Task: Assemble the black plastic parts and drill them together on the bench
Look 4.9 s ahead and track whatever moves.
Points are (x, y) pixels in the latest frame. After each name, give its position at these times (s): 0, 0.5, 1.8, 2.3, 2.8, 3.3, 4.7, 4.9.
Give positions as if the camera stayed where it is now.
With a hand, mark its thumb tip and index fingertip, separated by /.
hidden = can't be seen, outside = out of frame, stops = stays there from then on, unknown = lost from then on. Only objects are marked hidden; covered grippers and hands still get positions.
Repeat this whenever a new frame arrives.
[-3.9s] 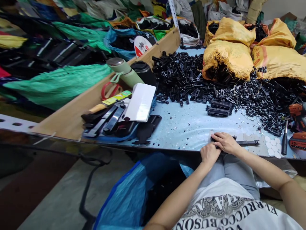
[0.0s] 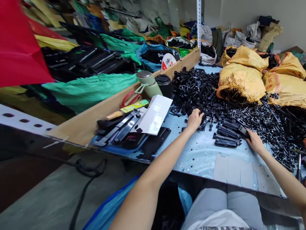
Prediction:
short black plastic link: (201, 116) (205, 140) (189, 154) (189, 154) (223, 158) (239, 160) (239, 159) (241, 158)
flat black plastic bar: (245, 134) (253, 142) (244, 156) (244, 156) (253, 153) (257, 160) (253, 164) (252, 165)
left hand: (202, 114)/(201, 113) (200, 146)/(203, 143) (185, 163)/(181, 151) (189, 157)/(188, 150) (219, 162)/(220, 159) (238, 164)/(236, 162) (241, 161)/(240, 154) (244, 161)/(243, 152)
right hand: (246, 138)/(246, 129) (254, 144)/(257, 137) (197, 86)/(199, 87) (189, 102)/(193, 101) (254, 153)/(253, 147) (255, 158)/(251, 151) (251, 160)/(247, 151) (251, 159)/(244, 148)

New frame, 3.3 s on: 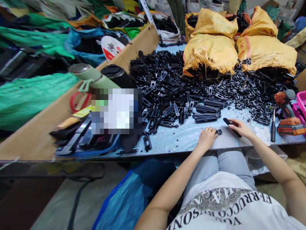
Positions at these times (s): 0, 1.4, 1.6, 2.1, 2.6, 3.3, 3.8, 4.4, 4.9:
short black plastic link: (218, 132) (214, 130) (214, 129) (216, 127) (214, 136) (211, 147) hidden hidden hidden
flat black plastic bar: (232, 127) (228, 131) (226, 132) (222, 128) (222, 134) (216, 134) (216, 134) (211, 135) (213, 135)
forked black plastic arm: hidden hidden hidden hidden hidden hidden (247, 96) (232, 138) (231, 136)
left hand: (216, 135)/(215, 134) (214, 131)/(215, 126) (216, 131)/(215, 123) (215, 129)/(216, 120) (217, 137)/(225, 133) (210, 136)/(216, 132) (217, 135)/(221, 132) (228, 145)/(225, 131) (229, 141)/(227, 132)
right hand: (230, 126)/(226, 122) (225, 129)/(222, 122) (222, 127)/(217, 120) (220, 132)/(217, 120) (240, 91)/(241, 88) (248, 81)/(249, 79) (249, 101)/(253, 98) (232, 141)/(235, 138) (233, 138)/(235, 135)

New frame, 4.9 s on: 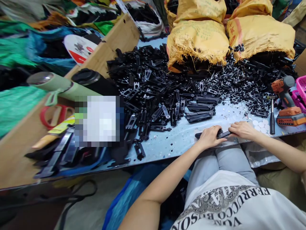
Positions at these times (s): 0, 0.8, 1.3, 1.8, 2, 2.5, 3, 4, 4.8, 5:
short black plastic link: hidden (210, 138) (210, 139) (211, 140) (214, 142) (214, 149) hidden hidden hidden hidden
flat black plastic bar: (208, 134) (216, 130) (217, 129) (217, 130) (220, 130) (218, 146) (226, 166) (199, 126) stops
forked black plastic arm: (227, 134) (238, 131) (238, 131) (236, 131) (235, 133) (230, 147) hidden hidden hidden hidden
flat black plastic bar: hidden hidden hidden hidden hidden hidden hidden (195, 80) (219, 123) (215, 124)
left hand: (226, 139)/(222, 129) (204, 122)/(204, 123) (205, 129)/(206, 128) (207, 134)/(210, 129) (219, 136)/(221, 128) (215, 142)/(213, 146) (215, 173)/(220, 151) (163, 115)/(160, 114) (211, 130)/(210, 120) (208, 131)/(209, 119)
right hand: (229, 136)/(232, 132) (238, 104)/(236, 103) (234, 114)/(232, 113) (228, 130)/(226, 131) (232, 137)/(232, 127) (232, 152)/(238, 142) (215, 139)/(205, 131) (197, 86)/(198, 79) (216, 128)/(211, 117) (216, 129)/(211, 117)

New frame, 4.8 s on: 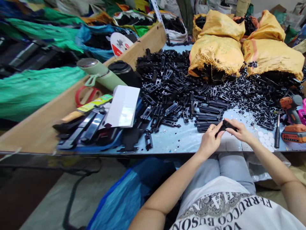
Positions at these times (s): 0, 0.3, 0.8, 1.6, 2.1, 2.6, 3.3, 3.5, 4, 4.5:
flat black plastic bar: (229, 126) (227, 126) (223, 136) (217, 137) (214, 140) (225, 138) (222, 139) stops
short black plastic link: (220, 130) (221, 129) hidden hidden hidden hidden (214, 146) stops
left hand: (222, 131)/(222, 122) (221, 131)/(222, 121) (216, 138)/(215, 127) (223, 140)/(228, 133) (231, 147)/(229, 137) (239, 132)/(240, 123) (219, 121)/(221, 120) (207, 134)/(209, 133) (210, 137)/(214, 135) (209, 140)/(215, 135)
right hand: (227, 130)/(223, 120) (227, 131)/(224, 119) (235, 103)/(235, 99) (244, 146)/(243, 140) (237, 145)/(240, 142) (243, 136)/(244, 134) (253, 124)/(251, 122) (252, 125)/(250, 123) (238, 132)/(236, 131) (236, 139)/(234, 141)

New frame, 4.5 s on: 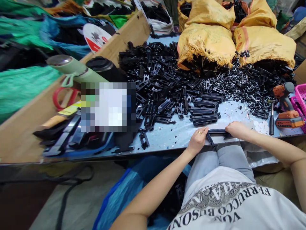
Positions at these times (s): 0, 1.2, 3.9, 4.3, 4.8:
orange cordless drill: (287, 107) (287, 107) (220, 73) (206, 74) (204, 84)
flat black plastic bar: (218, 132) (217, 160) hidden hidden hidden
short black plastic link: (210, 139) (212, 161) hidden hidden hidden
forked black plastic arm: (233, 135) (230, 164) hidden hidden hidden
left hand: (205, 134)/(210, 128) (208, 148)/(210, 157) (227, 109)/(219, 100) (227, 109)/(219, 100) (228, 112)/(219, 103)
right hand: (231, 131)/(230, 133) (232, 151)/(236, 152) (219, 85)/(219, 83) (207, 87)/(210, 85) (207, 95)/(208, 94)

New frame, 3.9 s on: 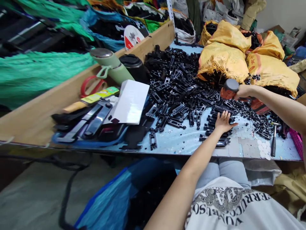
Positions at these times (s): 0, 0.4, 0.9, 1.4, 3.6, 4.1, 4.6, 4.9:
orange cordless drill: (241, 93) (228, 92) (228, 101) (229, 112) (253, 108) (252, 117) (254, 125) (250, 130)
left hand: (237, 123)/(230, 114) (237, 124)/(229, 114) (238, 126)/(229, 117) (238, 139)/(228, 124) (223, 146)/(220, 132) stops
right hand: (237, 102)/(237, 101) (226, 102)/(229, 101) (227, 110)/(227, 108) (225, 121)/(223, 117) (246, 116)/(246, 114) (246, 125)/(246, 124) (247, 134)/(246, 132) (245, 141)/(243, 138)

